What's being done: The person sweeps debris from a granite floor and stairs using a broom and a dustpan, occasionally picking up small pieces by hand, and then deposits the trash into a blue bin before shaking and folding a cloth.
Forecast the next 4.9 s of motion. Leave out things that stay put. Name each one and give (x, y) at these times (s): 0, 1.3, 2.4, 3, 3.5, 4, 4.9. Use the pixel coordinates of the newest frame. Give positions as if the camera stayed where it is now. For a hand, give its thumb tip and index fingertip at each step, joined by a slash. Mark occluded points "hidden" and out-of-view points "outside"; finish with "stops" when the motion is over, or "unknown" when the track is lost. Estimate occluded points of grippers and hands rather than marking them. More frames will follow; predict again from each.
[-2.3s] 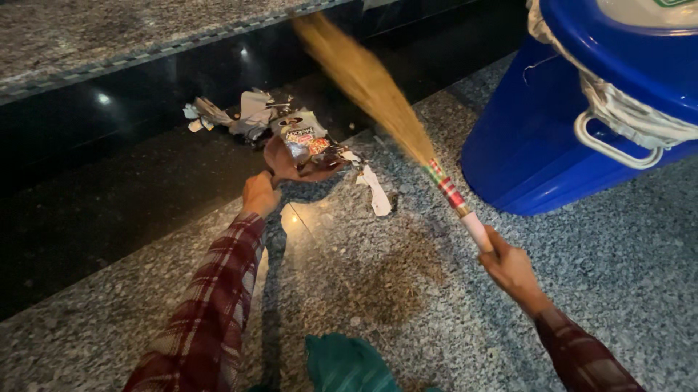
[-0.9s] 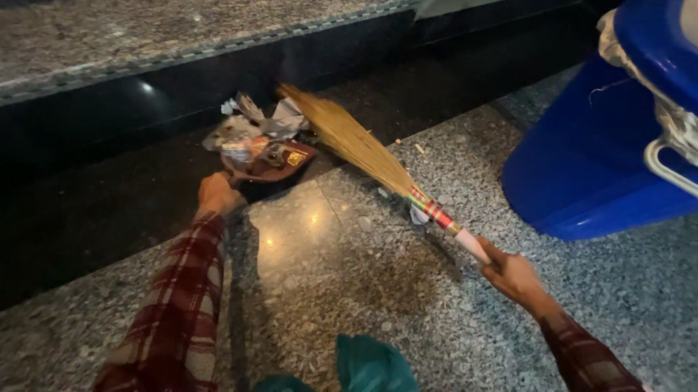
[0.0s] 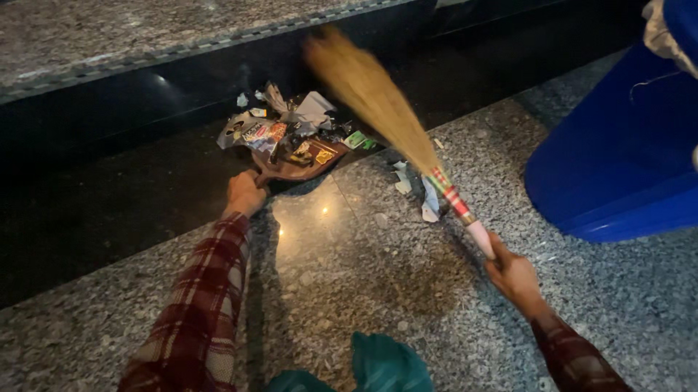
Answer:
grass broom: (442, 181) (437, 204) (473, 226) stops
brown plastic dustpan: (299, 159) (363, 139) outside outside outside outside outside
silver printed snack wrapper: (251, 133) (227, 134) stops
crumpled grey-white paper: (312, 110) (369, 111) outside outside outside hidden hidden
left hand: (265, 189)/(259, 178) (306, 169)/(304, 149) outside outside outside outside outside
right hand: (487, 261)/(489, 231) (464, 266)/(463, 243) (570, 213)/(568, 185) (604, 232)/(605, 202) (605, 235)/(604, 205) (601, 235)/(597, 205) (595, 238)/(594, 211)

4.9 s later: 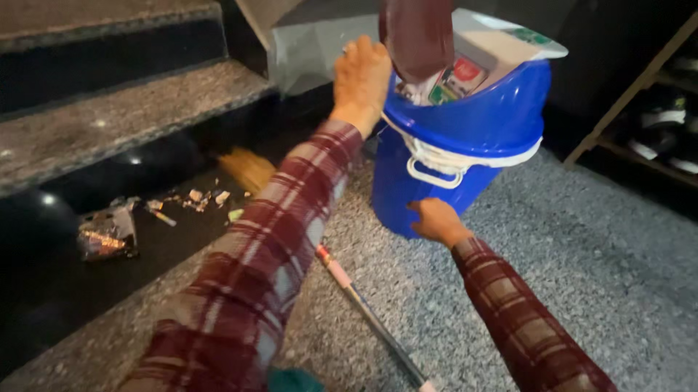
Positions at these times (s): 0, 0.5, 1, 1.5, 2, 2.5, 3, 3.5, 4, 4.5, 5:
grass broom: (321, 250) (321, 250) (311, 251) (357, 256) (295, 252) (301, 240) (247, 228) (213, 241) (325, 212) (290, 257) (297, 273)
brown plastic dustpan: (418, 36) (295, 116) (206, 215) (183, 248) (157, 286) (153, 296) (121, 309) (84, 324) (130, 291) (153, 265) (160, 275)
white swing lid of the bin: (485, 52) (464, 78) (464, 78) (464, 78) (464, 78) hidden hidden hidden hidden hidden hidden
silver printed snack wrapper: (107, 234) (107, 234) (107, 234) (107, 234) (107, 234) (107, 234) (107, 234) (107, 234) (107, 234) (176, 214) (118, 261)
small green wrapper scrap: (236, 216) (236, 216) (236, 216) (236, 216) (236, 216) (236, 216) (236, 216) (236, 216) (236, 216) (236, 216) (216, 255)
left hand: (377, 65)/(377, 60) (259, 168)/(257, 156) (177, 266)/(175, 251) (156, 294)/(151, 291) (129, 331)/(124, 327) (122, 345)/(119, 335) (74, 371)/(72, 363) (44, 383)/(36, 376) (91, 334)/(88, 326) (116, 315)/(111, 305) (133, 314)/(128, 304)
right hand: (415, 227)/(409, 208) (354, 260)/(351, 243) (358, 298)/(364, 284) (394, 309)/(403, 299) (349, 292)/(355, 278) (368, 270)/(367, 253) (347, 246)/(333, 220) (311, 242)/(296, 221) (398, 254)/(395, 224) (383, 289)/(372, 260) (394, 315)/(385, 283)

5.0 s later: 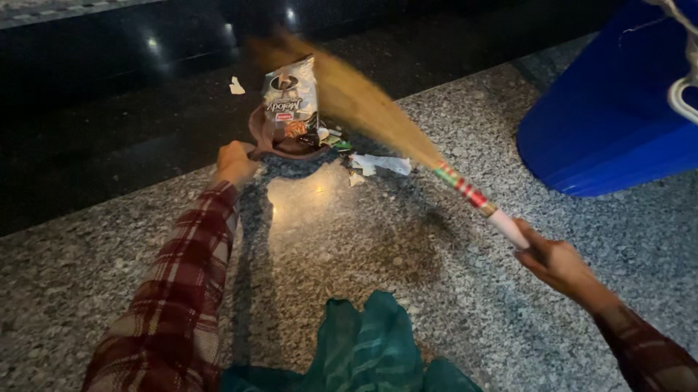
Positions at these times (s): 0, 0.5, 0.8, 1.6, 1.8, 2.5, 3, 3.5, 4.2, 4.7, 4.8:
grass broom: (450, 176) (486, 204) (478, 235) (439, 222) (459, 200) (394, 158) (351, 156) (311, 190) (395, 164) (413, 177) (444, 163)
brown plastic dustpan: (286, 135) (275, 151) (291, 167) (305, 165) (319, 153) (210, 137) (210, 170) (229, 150) (297, 114) (389, 97) (410, 82)
silver printed snack wrapper: (291, 100) (218, 152) (218, 152) (218, 152) (218, 152) (218, 152) (218, 152) (124, 148) (256, 105) (353, 82) (381, 65)
long white paper strip: (383, 164) (383, 164) (383, 164) (327, 173) (342, 162) (205, 148) (195, 175) (210, 154) (286, 128) (416, 107) (451, 90)
small green wrapper scrap: (335, 136) (310, 170) (323, 183) (322, 183) (334, 176) (228, 160) (226, 187) (259, 167) (309, 139) (395, 124) (417, 109)
left hand: (258, 164)/(255, 153) (221, 185)/(227, 165) (237, 202)/(234, 190) (258, 196)/(262, 179) (263, 194)/(270, 174) (153, 190)/(150, 175) (159, 213)/(153, 208) (198, 184)/(190, 172) (241, 159)/(233, 150) (320, 127)/(316, 121) (340, 114)/(333, 107)
right hand: (518, 256)/(517, 220) (535, 282)/(545, 246) (525, 310)/(533, 276) (496, 295)/(500, 257) (501, 274)/(511, 239) (451, 218)/(455, 185) (434, 213)/(432, 182) (426, 240)/(418, 205) (440, 227)/(450, 205) (442, 218)/(449, 200) (453, 200)/(459, 180)

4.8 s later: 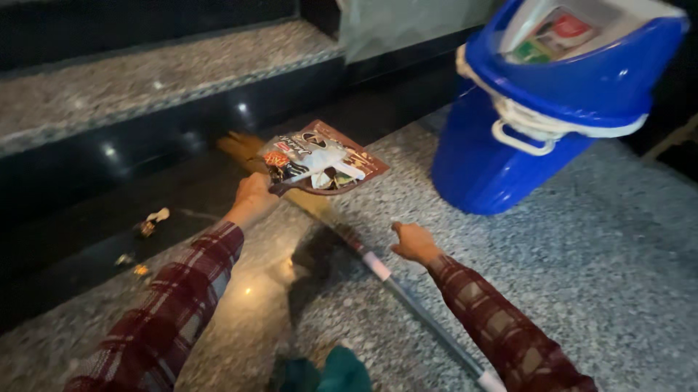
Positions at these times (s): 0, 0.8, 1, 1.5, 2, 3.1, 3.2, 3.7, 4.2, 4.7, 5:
grass broom: (344, 232) (344, 232) (344, 232) (344, 232) (344, 232) (334, 232) (332, 223) (384, 179) (331, 193) (296, 217) (186, 287)
brown plastic dustpan: (330, 160) (491, 24) (490, 9) outside outside (279, 180) (265, 182) (200, 192) (142, 207) (91, 169) (75, 170)
white swing lid of the bin: (567, 29) (552, 18) (555, 20) (560, 23) (514, 41) stops
silver printed snack wrapper: (297, 155) outside (526, 4) hidden hidden hidden hidden hidden hidden hidden hidden
long white paper strip: (341, 167) (501, 22) hidden hidden hidden hidden hidden hidden hidden hidden hidden
left hand: (277, 195)/(271, 190) (449, 19)/(444, 14) (463, 19)/(461, 17) (498, 30)/(497, 20) (448, 20)/(446, 17) (249, 220)/(249, 207) (233, 219)/(233, 206) (186, 230)/(186, 226) (135, 255)/(123, 248) (93, 224)/(83, 217) (76, 229)/(61, 222)
right hand: (394, 248)/(395, 229) (452, 179)/(449, 157) (466, 169)/(464, 147) (486, 179)/(482, 157) (465, 183)/(460, 163) (378, 287)/(384, 270) (377, 277)/(389, 263) (412, 236)/(420, 212) (369, 243)/(365, 214) (370, 261)/(353, 239) (291, 300)/(261, 293)

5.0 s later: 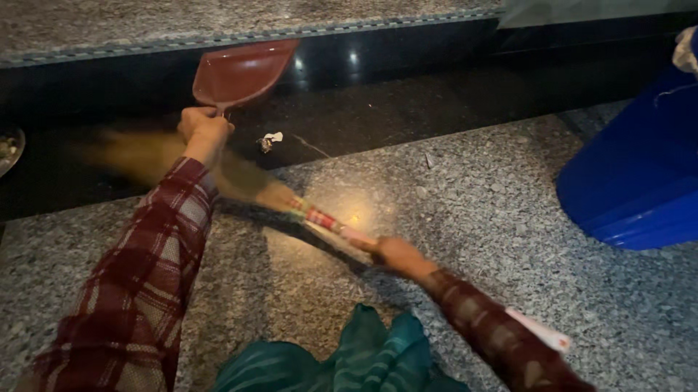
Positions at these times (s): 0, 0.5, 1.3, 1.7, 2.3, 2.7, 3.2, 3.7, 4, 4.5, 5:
grass broom: (302, 209) (384, 191) (448, 228) (487, 165) (507, 193) (529, 220) (483, 227) (514, 205) (489, 191) (447, 213) (489, 190)
brown plastic dustpan: (243, 74) (259, 104) (300, 112) (320, 123) (343, 161) (357, 174) (377, 166) (376, 160) (335, 151) (314, 157) (319, 160)
small orange scrap: (257, 180) (257, 180) (257, 180) (257, 180) (257, 180) (257, 180) (402, 175) (380, 181) (343, 171) (324, 174) (317, 182)
left hand: (229, 127)/(220, 116) (241, 149)/(236, 138) (281, 151)/(275, 142) (296, 161)/(293, 154) (309, 183)/(311, 175) (320, 193)/(311, 186) (349, 189)/(350, 177) (342, 186)/(337, 178) (302, 176)/(300, 169) (285, 189)/(285, 180) (288, 192)/(287, 181)
right hand: (378, 258)/(353, 240) (419, 257)/(413, 235) (485, 309)/(473, 279) (508, 250)/(508, 219) (544, 281)/(545, 243) (542, 305)/(553, 275) (520, 322)/(519, 283) (538, 299)/(548, 265) (511, 276)/(518, 243) (499, 288)/(495, 252) (515, 271)/(521, 237)

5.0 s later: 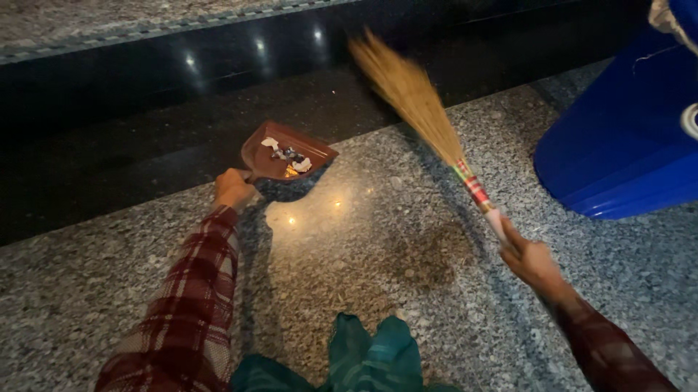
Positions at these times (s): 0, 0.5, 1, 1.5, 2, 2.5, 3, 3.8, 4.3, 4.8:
grass broom: (466, 174) (419, 204) (432, 174) (393, 198) (465, 165) (416, 201) (447, 185) stops
brown plastic dustpan: (285, 154) (272, 156) (256, 164) (250, 166) (275, 163) (272, 155) (292, 146) (445, 70) outside outside
small orange scrap: (291, 171) (285, 172) (262, 182) (261, 182) (281, 181) (287, 170) (294, 165) (448, 93) outside hidden
left hand: (255, 192)/(252, 180) (248, 192)/(247, 181) (219, 203)/(218, 186) (220, 199)/(221, 187) (246, 202)/(241, 187) (250, 190)/(248, 181) (255, 180)/(254, 168) (390, 111)/(391, 92) outside outside
right hand: (499, 251)/(503, 216) (487, 275)/(479, 238) (471, 242)/(471, 210) (461, 264)/(455, 226) (488, 231)/(494, 201) (479, 266)/(470, 232) (474, 256)/(482, 222) (481, 225)/(476, 201) (541, 203)/(544, 179) (580, 199)/(582, 167)

